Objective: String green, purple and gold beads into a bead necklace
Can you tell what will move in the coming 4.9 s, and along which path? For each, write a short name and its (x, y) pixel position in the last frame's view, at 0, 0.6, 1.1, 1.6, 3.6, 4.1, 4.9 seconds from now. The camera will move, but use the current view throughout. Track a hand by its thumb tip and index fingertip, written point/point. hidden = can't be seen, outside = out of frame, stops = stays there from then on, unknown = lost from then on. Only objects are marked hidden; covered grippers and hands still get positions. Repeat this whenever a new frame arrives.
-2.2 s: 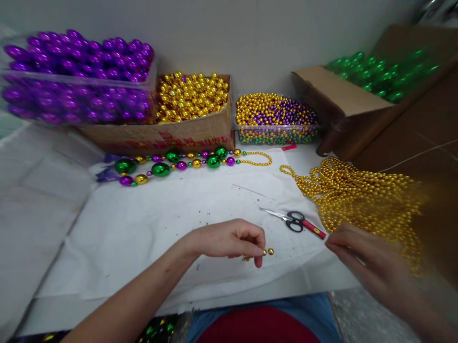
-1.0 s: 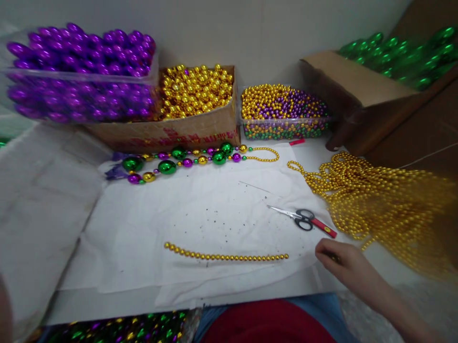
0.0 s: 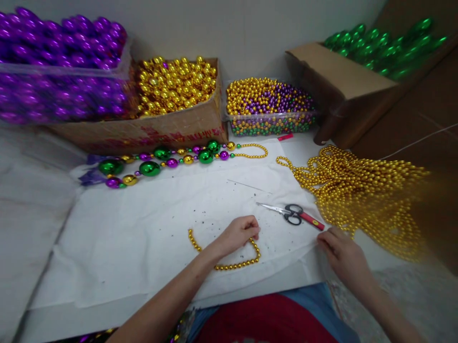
short gold bead strand on thread: (228, 267) (224, 272) (215, 276) (213, 274) (229, 267) (231, 274) (233, 268)
black-handled scissors: (284, 212) (279, 211) (273, 230) (225, 212) (259, 209) stops
left hand: (260, 230)/(257, 234) (251, 203)/(247, 207) (230, 174)/(230, 174) (236, 171)/(236, 172) (193, 209)/(195, 212) (192, 207)/(194, 209) (226, 197)/(225, 200)
right hand: (320, 241)/(317, 244) (294, 216)/(284, 210) (282, 248)/(272, 231) (226, 228)/(227, 215) (339, 230)/(337, 234) (267, 183)/(268, 186) (267, 180)/(269, 183)

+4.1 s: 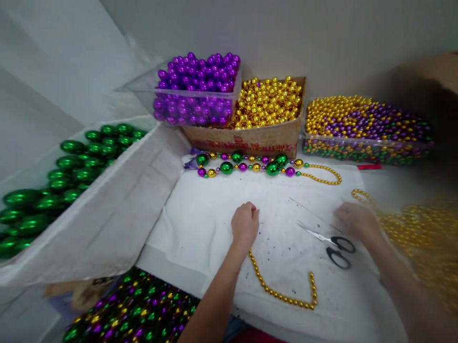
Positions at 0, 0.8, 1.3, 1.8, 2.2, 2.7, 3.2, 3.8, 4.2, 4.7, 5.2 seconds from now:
short gold bead strand on thread: (282, 297) (288, 294) (292, 304) (290, 306) (294, 296) (295, 297) (293, 297) (291, 296) (284, 294) (282, 294) (296, 297)
left hand: (256, 210)/(257, 212) (299, 218)/(295, 219) (314, 230)/(313, 232) (316, 234)/(317, 235) (327, 232)/(321, 234) (333, 239)/(327, 241) (334, 244)/(327, 245) (323, 238)/(326, 250) (318, 243)/(322, 242) (306, 237)/(314, 244) (317, 229)/(320, 231)

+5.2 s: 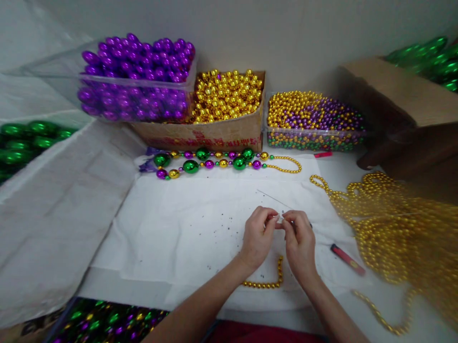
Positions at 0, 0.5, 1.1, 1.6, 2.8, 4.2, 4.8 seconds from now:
short gold bead strand on thread: (258, 285) (251, 283) (258, 285) (257, 285) (260, 285) (254, 282) (246, 259)
left hand: (276, 217)/(279, 218) (281, 224)/(280, 225) (275, 223)/(275, 226) (283, 234)/(281, 233) (287, 227)/(286, 234) (258, 212)/(261, 204) (300, 270)/(303, 281)
right hand: (288, 221)/(282, 223) (290, 223)/(283, 222) (282, 230)/(276, 229) (283, 229)/(283, 234) (293, 228)/(290, 230) (318, 250)/(310, 237) (314, 268)/(316, 279)

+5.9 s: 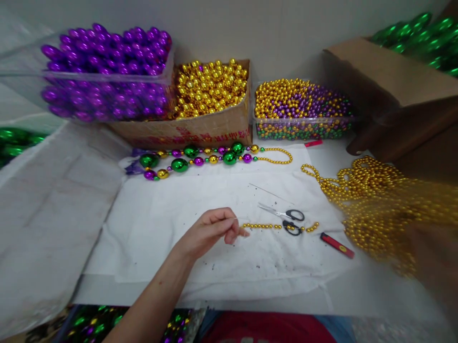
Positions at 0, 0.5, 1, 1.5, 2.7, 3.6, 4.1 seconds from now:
short gold bead strand on thread: (268, 226) (280, 227) (274, 226) (279, 225) (288, 225) (288, 224) (296, 228)
black-handled scissors: (283, 215) (283, 215) (283, 215) (283, 215) (283, 215) (327, 192) (399, 193)
left hand: (238, 222)/(240, 232) (277, 240)/(283, 247) (271, 238)/(277, 244) (287, 237)/(287, 240) (296, 234)/(291, 240) (283, 232)/(284, 237) (284, 241)/(281, 247)

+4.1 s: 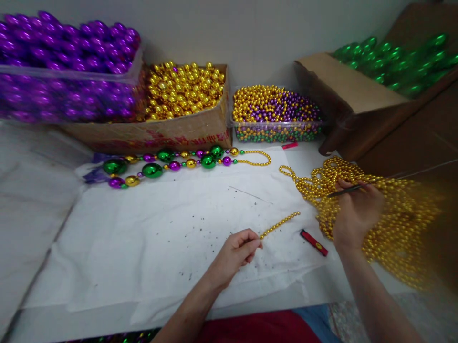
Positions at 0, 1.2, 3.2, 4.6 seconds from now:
black-handled scissors: (352, 189) (287, 261) (280, 194) (280, 194)
left hand: (260, 243)/(258, 249) (264, 243)/(261, 250) (273, 240)/(271, 247) (236, 203)/(233, 205)
right hand: (341, 193)/(361, 185) (287, 276)/(280, 270) (309, 279)/(304, 268) unknown

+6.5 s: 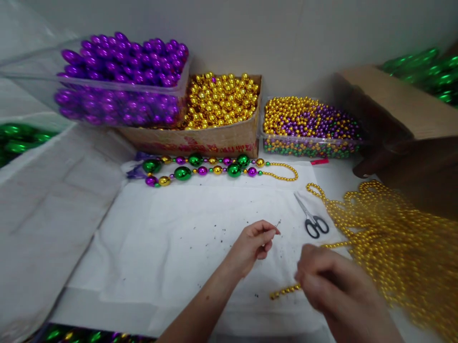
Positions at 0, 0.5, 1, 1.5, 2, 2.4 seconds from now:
short gold bead strand on thread: (295, 288) (300, 288) (297, 289) (298, 289) (301, 287) (313, 281)
long thin needle: (275, 229) (281, 237) (283, 240) (283, 240) (284, 245) (254, 265)
left hand: (278, 232)/(278, 235) (283, 244)/(284, 240) (283, 246)/(284, 245) (282, 248)/(283, 246) (285, 253)/(288, 253) (280, 256)/(285, 261)
right hand: (299, 278)/(301, 289) (291, 240)/(289, 249) (289, 240)/(289, 251) (289, 241)/(289, 254) (292, 244)/(289, 250) (358, 241)/(357, 246)

